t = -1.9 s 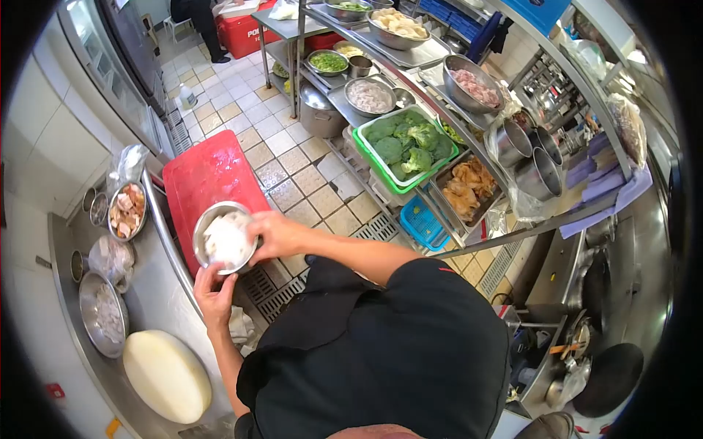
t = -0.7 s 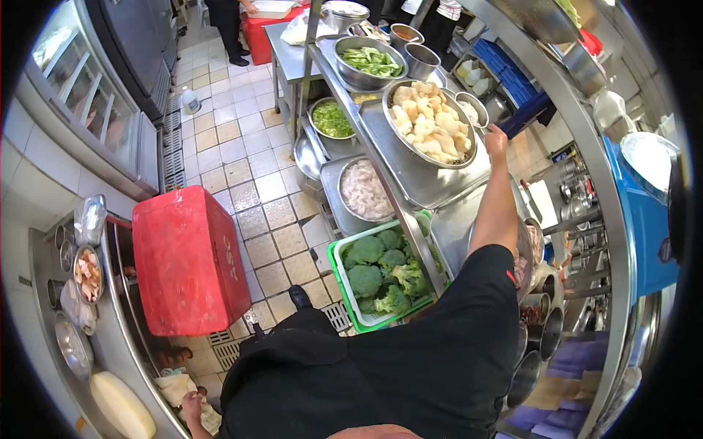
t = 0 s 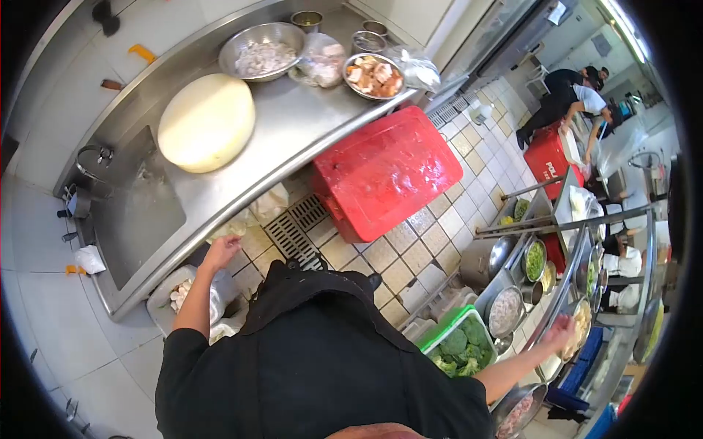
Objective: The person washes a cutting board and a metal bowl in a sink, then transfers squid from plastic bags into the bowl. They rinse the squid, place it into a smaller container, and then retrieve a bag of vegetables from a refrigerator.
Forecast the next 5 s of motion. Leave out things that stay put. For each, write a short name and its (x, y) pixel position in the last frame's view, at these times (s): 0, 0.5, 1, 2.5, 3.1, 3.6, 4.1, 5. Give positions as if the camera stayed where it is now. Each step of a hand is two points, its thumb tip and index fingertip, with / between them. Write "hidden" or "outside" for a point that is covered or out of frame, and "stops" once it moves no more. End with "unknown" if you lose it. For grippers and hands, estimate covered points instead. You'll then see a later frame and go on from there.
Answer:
wide steel cup of shrimp: (368, 45) (368, 45) (369, 50) (185, 137) (196, 195) (202, 192) stops
small steel cup: (375, 30) (375, 30) (375, 30) (372, 35) (260, 39) (114, 194) (108, 196) (104, 195)
left hand: (239, 246)/(239, 239) (223, 144)/(222, 137) (229, 128)/(222, 125) (183, 145)/(180, 145) (187, 208)/(187, 206) (137, 271)/(138, 279) (136, 251)/(133, 252) (100, 208)/(107, 196)
right hand: (571, 320)/(572, 316) (413, 110)/(412, 107) (383, 53)/(387, 51) (367, 36)/(371, 39) (270, 44)/(275, 42) (124, 197)/(126, 190) (116, 203)/(120, 195) (104, 205)/(102, 197)

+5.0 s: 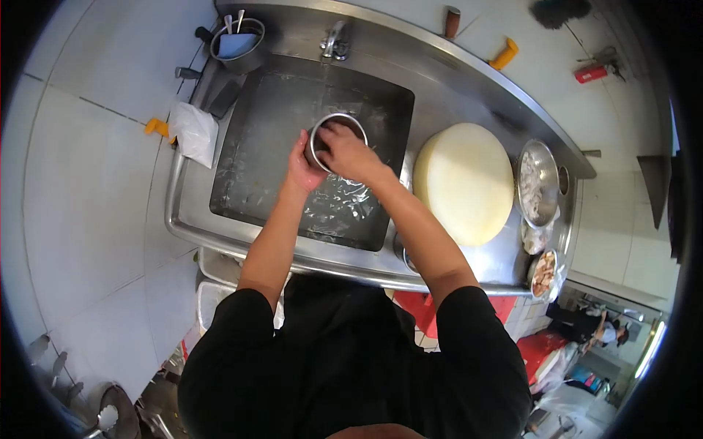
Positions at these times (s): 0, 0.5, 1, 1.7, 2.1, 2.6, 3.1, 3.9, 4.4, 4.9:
wide steel cup of shrimp: (404, 250) (404, 250) (404, 250) (404, 250) (420, 246) (427, 247) (426, 247) (422, 245) (408, 233) (409, 223)
small steel cup: (336, 143) (339, 182) (354, 193) (329, 143) (405, 102) (455, 105) stops
left hand: (300, 131)/(323, 128) (327, 159)/(335, 162) (341, 168)/(351, 172) (343, 144)/(329, 119) (393, 88)/(398, 91) (425, 192)/(421, 180) (414, 243)/(411, 227) (431, 260)/(435, 235) (416, 242)/(422, 221) (410, 227)/(410, 214)
right hand: (324, 152)/(324, 132) (332, 170)/(323, 173) (389, 181)/(380, 182) (440, 249)/(440, 242) (439, 262)/(450, 254) (420, 256)/(439, 235) (415, 245)/(421, 234) (434, 260)/(440, 263) (420, 248)/(427, 253) (397, 227)/(402, 227)

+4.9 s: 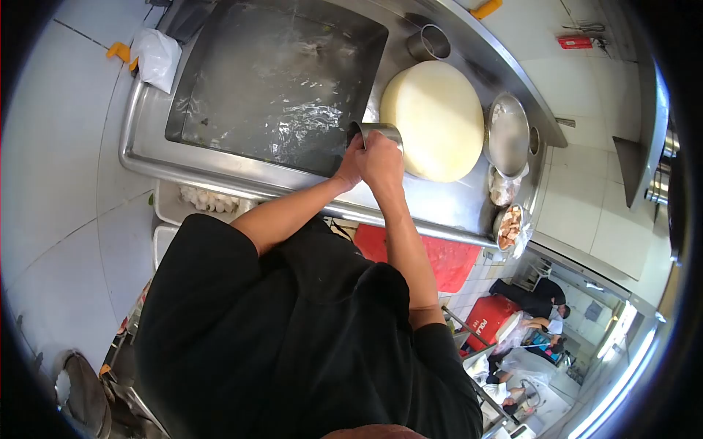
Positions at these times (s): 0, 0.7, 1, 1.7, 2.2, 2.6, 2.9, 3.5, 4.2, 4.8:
wide steel cup of shrimp: (376, 145) (380, 142) (392, 159) (452, 330) (419, 388) outside outside (394, 438) hidden hidden
left hand: (376, 151)/(377, 138) (367, 151)/(367, 140) (378, 152)/(380, 142) (459, 333)/(466, 329) (413, 267)/(412, 263) (432, 285)/(433, 281) (434, 290)/(434, 284) (412, 290)/(411, 285) (313, 250)/(310, 244) (302, 246)/(300, 236)
right hand: (365, 144)/(370, 145) (364, 143)/(362, 142) (382, 161)/(382, 156) (446, 345)/(444, 343) (410, 396)/(408, 396) outside outside outside (426, 430)/(427, 428) (467, 272)/(467, 268)

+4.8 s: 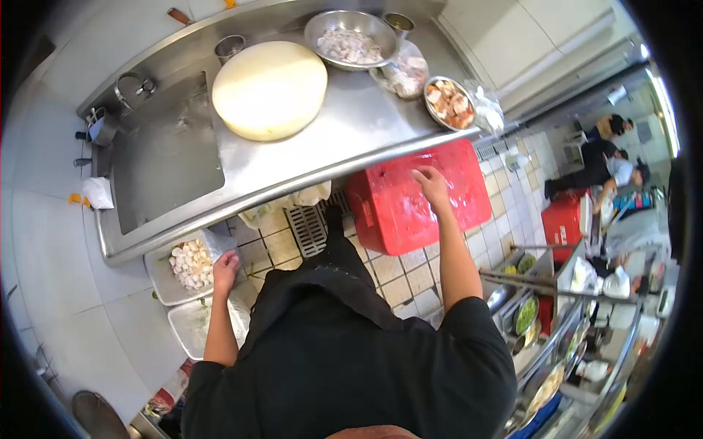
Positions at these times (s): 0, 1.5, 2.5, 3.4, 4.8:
clear plastic squid bag: hidden hidden (175, 176) (181, 158) (297, 66)
left hand: (234, 257)/(233, 251) (202, 173)/(197, 170) (171, 186)/(174, 191) (172, 159)/(177, 163) (274, 57)/(272, 58)
right hand: (416, 174)/(419, 171) (298, 128)/(316, 117) (303, 130)/(324, 119) (309, 119)/(323, 111) (326, 59)/(323, 58)

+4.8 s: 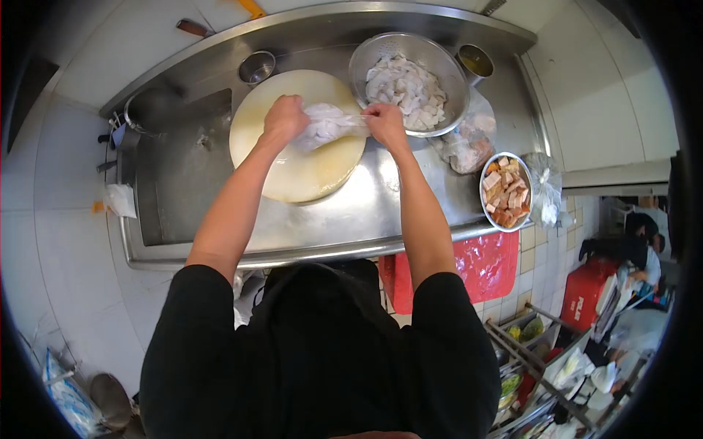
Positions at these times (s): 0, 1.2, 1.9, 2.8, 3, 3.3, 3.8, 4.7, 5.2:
clear plastic squid bag: (327, 125) (437, 62) (424, 57) (406, 70) (398, 71) (336, 58) (144, 255) hidden hidden
left hand: (297, 113)/(296, 111) (419, 49)/(432, 51) (426, 53)/(420, 59) (421, 53)/(424, 50) (397, 48)/(402, 45) (334, 44)/(343, 39) (138, 271)/(140, 257) (165, 94)/(173, 94) (168, 103)/(168, 103)
right hand: (368, 119)/(365, 113) (459, 45)/(443, 31) (452, 54)/(449, 47) (417, 74)/(415, 71) (423, 83)/(418, 73) (442, 102)/(444, 88) (277, 150)/(277, 133) (271, 148)/(276, 127) (274, 146)/(279, 126)

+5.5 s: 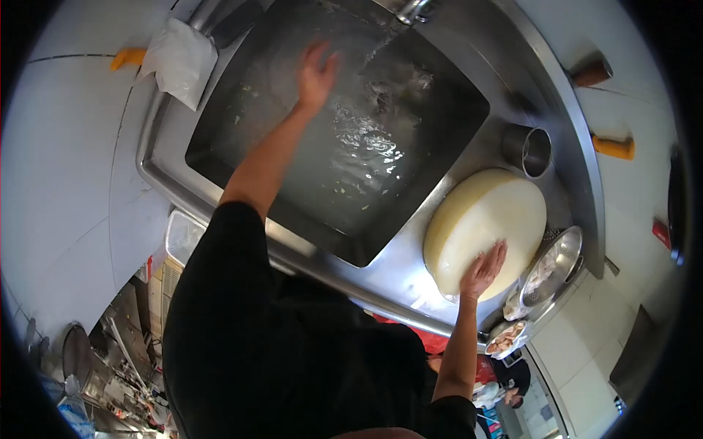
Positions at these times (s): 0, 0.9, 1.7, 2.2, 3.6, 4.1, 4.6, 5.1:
clear plastic squid bag: hidden hidden (320, 95) (332, 147) (548, 281) (545, 287) (556, 300) (570, 318)
left hand: (336, 57)/(326, 43) (293, 93)/(289, 90) (324, 99)/(320, 102) (320, 140)/(320, 135) (556, 299)/(559, 287) (568, 290)/(564, 286) (576, 279)/(572, 278) (586, 293)/(574, 290)
right hand: (483, 253)/(499, 240) (482, 253)/(498, 241) (484, 257)/(499, 245) (484, 261)/(502, 251) (558, 273)/(561, 268) (557, 294)/(560, 277) (545, 323)/(547, 316) (593, 340)/(596, 333)

